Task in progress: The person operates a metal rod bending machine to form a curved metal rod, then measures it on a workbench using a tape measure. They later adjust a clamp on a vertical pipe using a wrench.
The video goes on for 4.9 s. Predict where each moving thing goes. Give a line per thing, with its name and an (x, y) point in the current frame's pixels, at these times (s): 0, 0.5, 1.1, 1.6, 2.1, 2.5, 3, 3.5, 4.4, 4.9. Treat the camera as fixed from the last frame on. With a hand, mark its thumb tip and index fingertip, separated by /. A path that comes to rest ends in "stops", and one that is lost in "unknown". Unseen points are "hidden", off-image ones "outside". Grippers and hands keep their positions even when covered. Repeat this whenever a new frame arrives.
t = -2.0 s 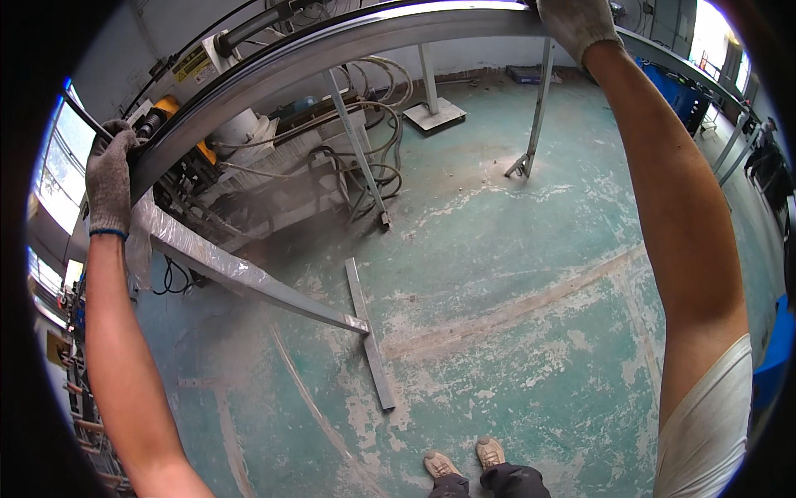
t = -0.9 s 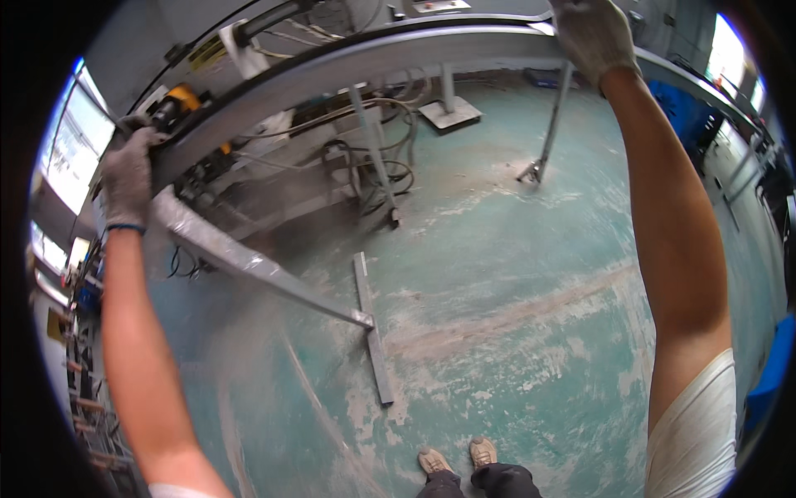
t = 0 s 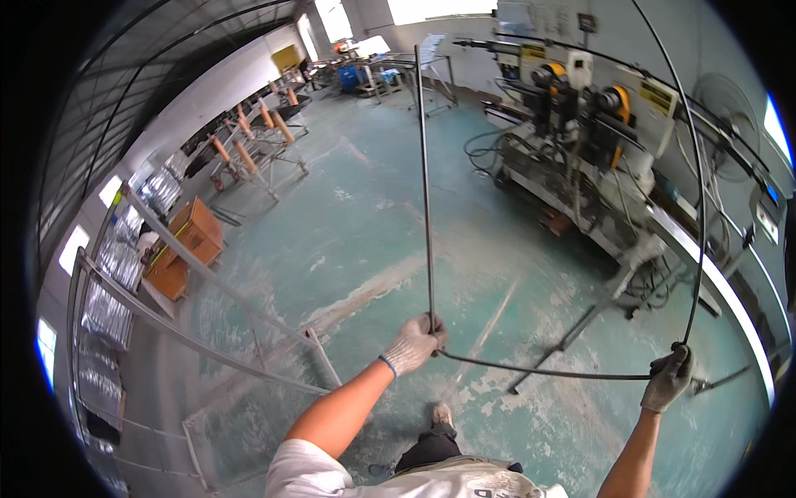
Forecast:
U-shaped bent metal rod: (547, 372) (416, 291) (316, 212) (257, 212) (211, 221) (187, 241) (165, 251) (145, 265) (144, 276) (149, 277)
left hand: (444, 337)/(440, 336) (340, 283)/(338, 284) (272, 241)/(270, 243) (226, 247)/(225, 247) (187, 257)/(186, 257) (172, 274)/(170, 274) (153, 278)/(152, 278) (140, 288)/(139, 289) stops
right hand: (684, 349)/(672, 347) (536, 243)/(533, 250) (366, 163)/(364, 163) (285, 173)/(286, 173) (224, 191)/(225, 193) (195, 214)/(196, 215) (170, 229)/(170, 229) (145, 245)/(145, 245) (145, 264)/(145, 265) (149, 266)/(149, 267)

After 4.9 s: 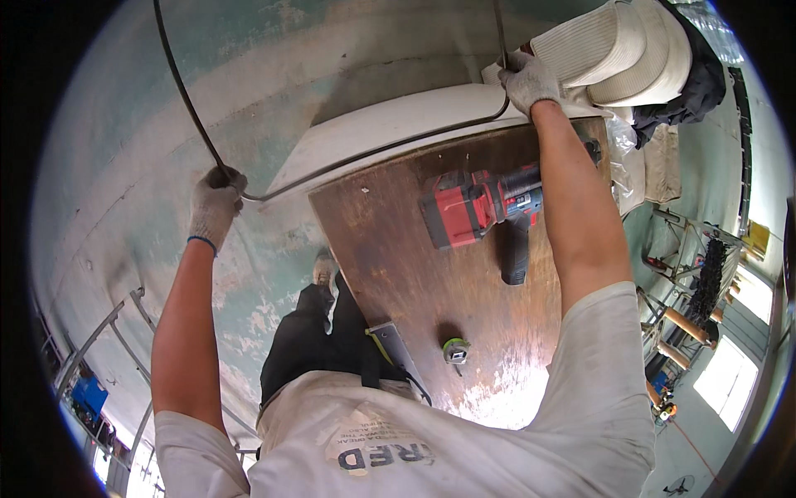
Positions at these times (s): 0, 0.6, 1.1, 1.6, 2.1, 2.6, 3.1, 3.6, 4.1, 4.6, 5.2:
U-shaped bent metal rod: (377, 151) (377, 147) (379, 148) (382, 148) (382, 147) (379, 202) (449, 458) (479, 451) outside outside outside
left hand: (242, 176)/(240, 180) (238, 174)/(238, 175) (237, 177)/(237, 180) (237, 179)/(237, 182) (236, 180)/(236, 183) (133, 240)/(134, 239) outside outside outside outside outside
right hand: (499, 67)/(502, 59) (496, 64)/(501, 54) (497, 66)/(501, 57) (498, 69)/(504, 58) (497, 67)/(501, 55) (574, 87)/(570, 73) (609, 354)/(613, 338) (535, 379)/(535, 375) (492, 404)/(490, 392) (434, 410)/(456, 412) (435, 411)/(457, 413)

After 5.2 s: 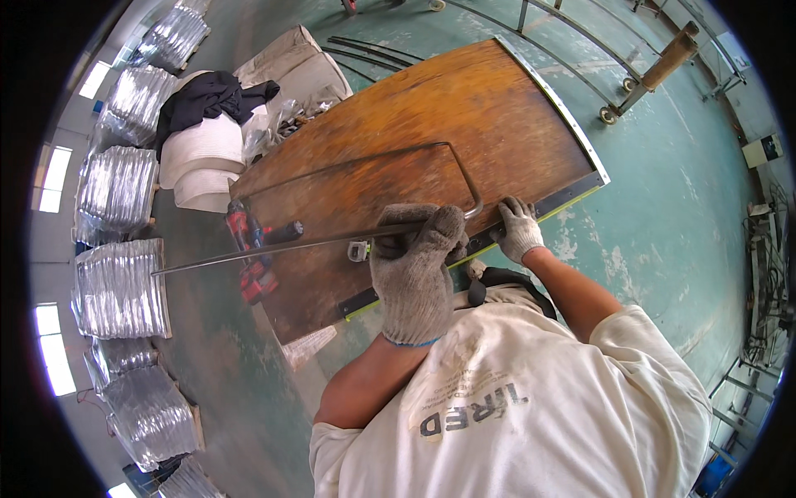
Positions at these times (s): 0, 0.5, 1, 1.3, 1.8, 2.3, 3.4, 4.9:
U-shaped bent metal rod: (465, 172) (464, 181) (447, 213) (430, 221) (422, 227) (399, 182) (478, 234) (498, 223)
green and silver tape measure: (358, 250) (358, 250) (358, 250) (358, 250) (358, 250) (358, 250) hidden (400, 254)
left hand: (448, 217)/(437, 212) (444, 229)/(431, 231) (410, 288)/(402, 282) (412, 310)/(403, 307) (326, 363)/(312, 358) (288, 336)/(286, 336) (381, 259)/(376, 259) (413, 257)/(407, 246)
right hand: (496, 233)/(502, 203) (493, 225)/(502, 202) (435, 184)/(432, 185) (415, 225)/(415, 229) (473, 118)/(456, 117) (419, 164)/(415, 112) (553, 163)/(552, 161) (404, 255)/(409, 252)

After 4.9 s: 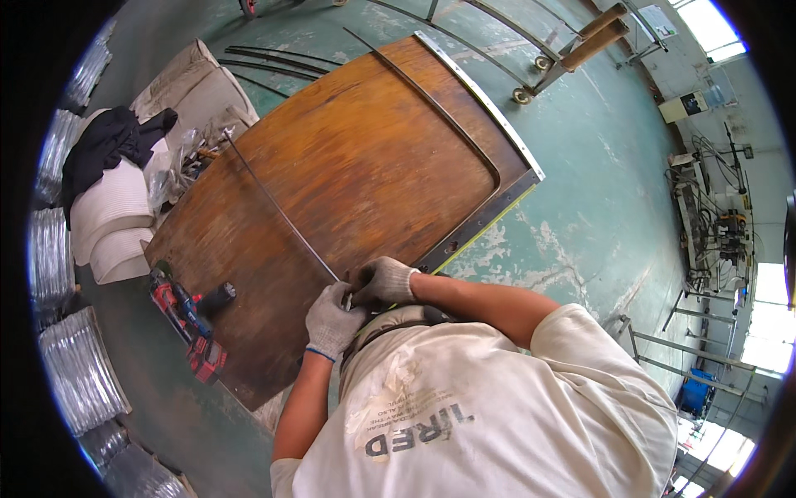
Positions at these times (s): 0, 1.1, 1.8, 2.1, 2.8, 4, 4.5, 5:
green and silver tape measure: (347, 300) (302, 312) (301, 319) (300, 324) (303, 328) (309, 328) (300, 327) (318, 333)
left hand: (363, 303)/(353, 290) (306, 322)/(303, 322) (306, 327)/(303, 326) (309, 324)/(307, 324) (312, 322)/(311, 325) (317, 322)/(315, 323) (310, 317)/(311, 319) (303, 317)/(309, 321)
right hand: (354, 303)/(356, 295) (490, 163)/(495, 159) (496, 175)/(494, 165) (498, 173)/(496, 163) (502, 172)/(500, 160) (503, 171)/(502, 161) (493, 167)/(497, 153) (491, 153)/(486, 146)

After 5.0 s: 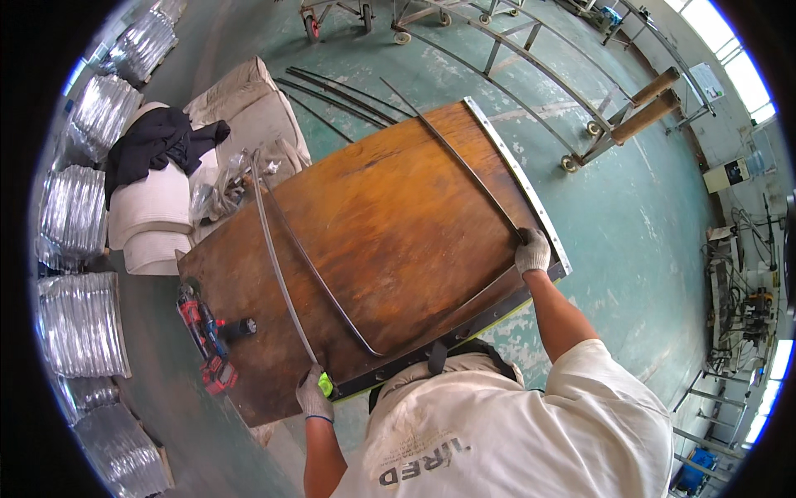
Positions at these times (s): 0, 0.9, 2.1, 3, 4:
U-shaped bent metal rod: (458, 311) (478, 280) (463, 207) (506, 217) (516, 191)
green and silver tape measure: (325, 383) hidden hidden (432, 235) (432, 235)
left hand: (315, 364)/(320, 368) (395, 240)/(379, 246) (454, 301)/(444, 296) (501, 270)/(495, 269) (548, 235)/(540, 238)
right hand: (524, 240)/(520, 231) (499, 299)/(515, 266) (494, 251)/(493, 250) (521, 165)/(514, 170) (491, 146)/(483, 141)

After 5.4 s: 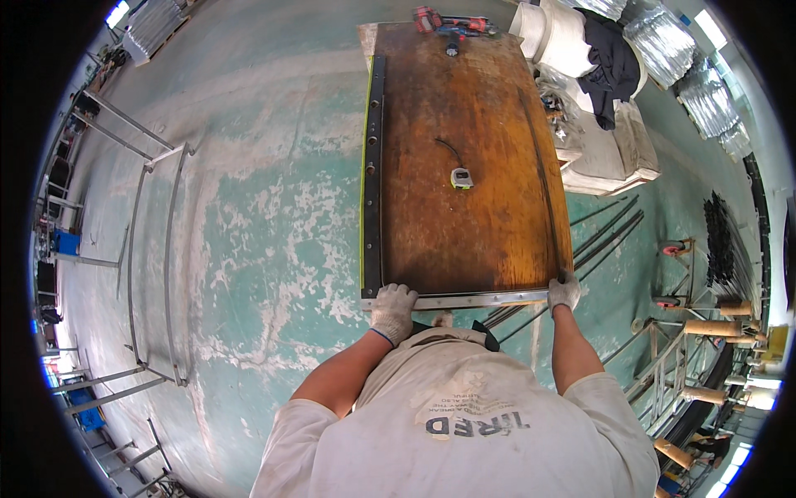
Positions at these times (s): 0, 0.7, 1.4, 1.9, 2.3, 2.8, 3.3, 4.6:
U-shaped bent metal rod: (479, 291) (480, 291) (482, 291) (480, 290) (481, 290) (480, 290) (479, 291) (525, 289)
right hand: (556, 280)/(561, 269) (557, 276)/(564, 270) (555, 276)/(563, 267) (555, 276)/(563, 267) (556, 276)/(563, 268) (556, 276)/(563, 267) (556, 276)/(563, 267) (679, 235)/(667, 215)

